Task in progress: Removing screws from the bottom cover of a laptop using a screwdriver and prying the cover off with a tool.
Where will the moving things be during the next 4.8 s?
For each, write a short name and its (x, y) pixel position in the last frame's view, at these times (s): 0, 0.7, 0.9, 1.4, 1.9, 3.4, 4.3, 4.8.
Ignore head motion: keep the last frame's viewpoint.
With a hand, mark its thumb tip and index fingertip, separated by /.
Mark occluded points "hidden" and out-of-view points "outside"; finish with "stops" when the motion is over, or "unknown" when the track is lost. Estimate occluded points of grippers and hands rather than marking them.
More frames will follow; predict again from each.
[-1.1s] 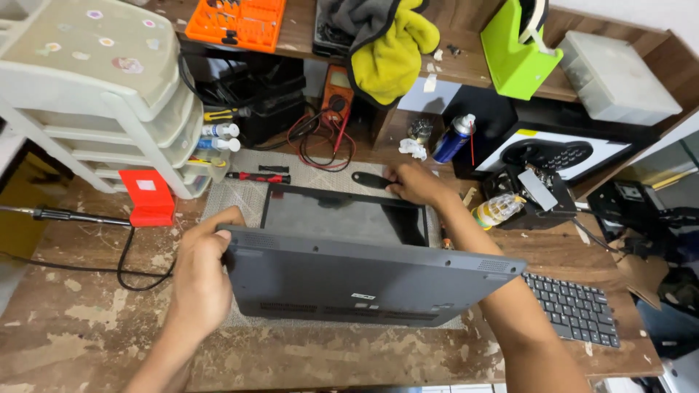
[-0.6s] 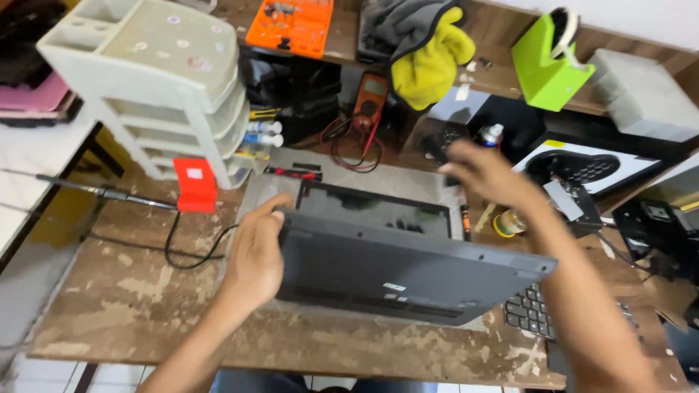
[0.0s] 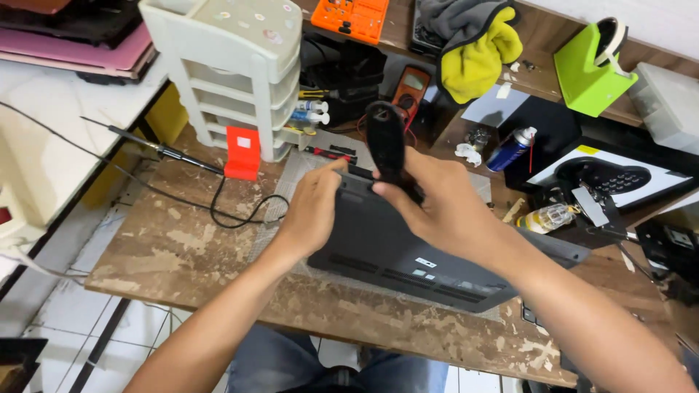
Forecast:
dark grey laptop: (421, 246) (417, 246) (422, 251) (425, 246) (425, 245) (416, 239) (416, 242) (442, 237)
black pry tool: (390, 147) (323, 177) (313, 199) (323, 129) (342, 163) (453, 206) (531, 220) (637, 217)
left hand: (333, 172)/(331, 194) (335, 169)/(362, 180) (343, 165)/(359, 181) (338, 169)/(356, 167) (347, 168)/(363, 172) (336, 170)/(328, 181) (318, 176)/(319, 183) (462, 244)/(482, 211)
right hand: (379, 189)/(382, 176) (354, 182)/(348, 180) (359, 186)/(348, 183) (345, 171)/(349, 174) (371, 185)/(366, 181) (470, 220)/(478, 218) (557, 247)/(572, 249) (589, 251)/(584, 241)

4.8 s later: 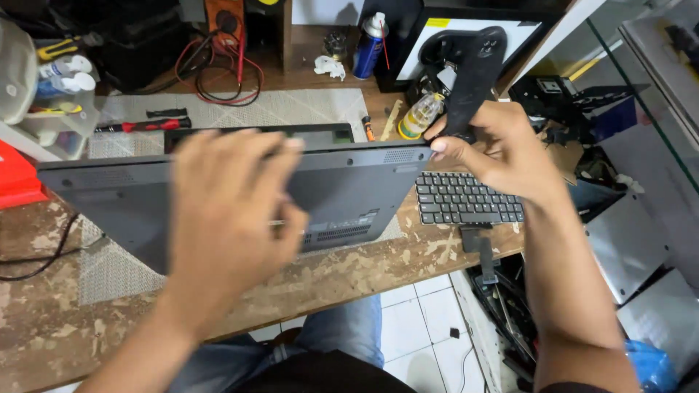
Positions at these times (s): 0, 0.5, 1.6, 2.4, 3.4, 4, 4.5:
dark grey laptop: (257, 196) (246, 203) (241, 210) (239, 218) (252, 209) (230, 212) (197, 221)
black pry tool: (470, 87) (489, 165) (443, 217) (421, 220) (484, 104) (46, 73) outside
left hand: (288, 194)/(293, 145) (342, 188)/(367, 152) (339, 182)/(359, 155) (345, 192)/(356, 165) (305, 196)/(276, 150) (276, 183)/(267, 167) (268, 187)/(262, 162)
right hand: (436, 144)/(430, 134) (428, 176)/(434, 167) (402, 213)/(405, 210) (384, 233)/(392, 233) (417, 98)/(432, 108) (30, 170)/(20, 144) outside

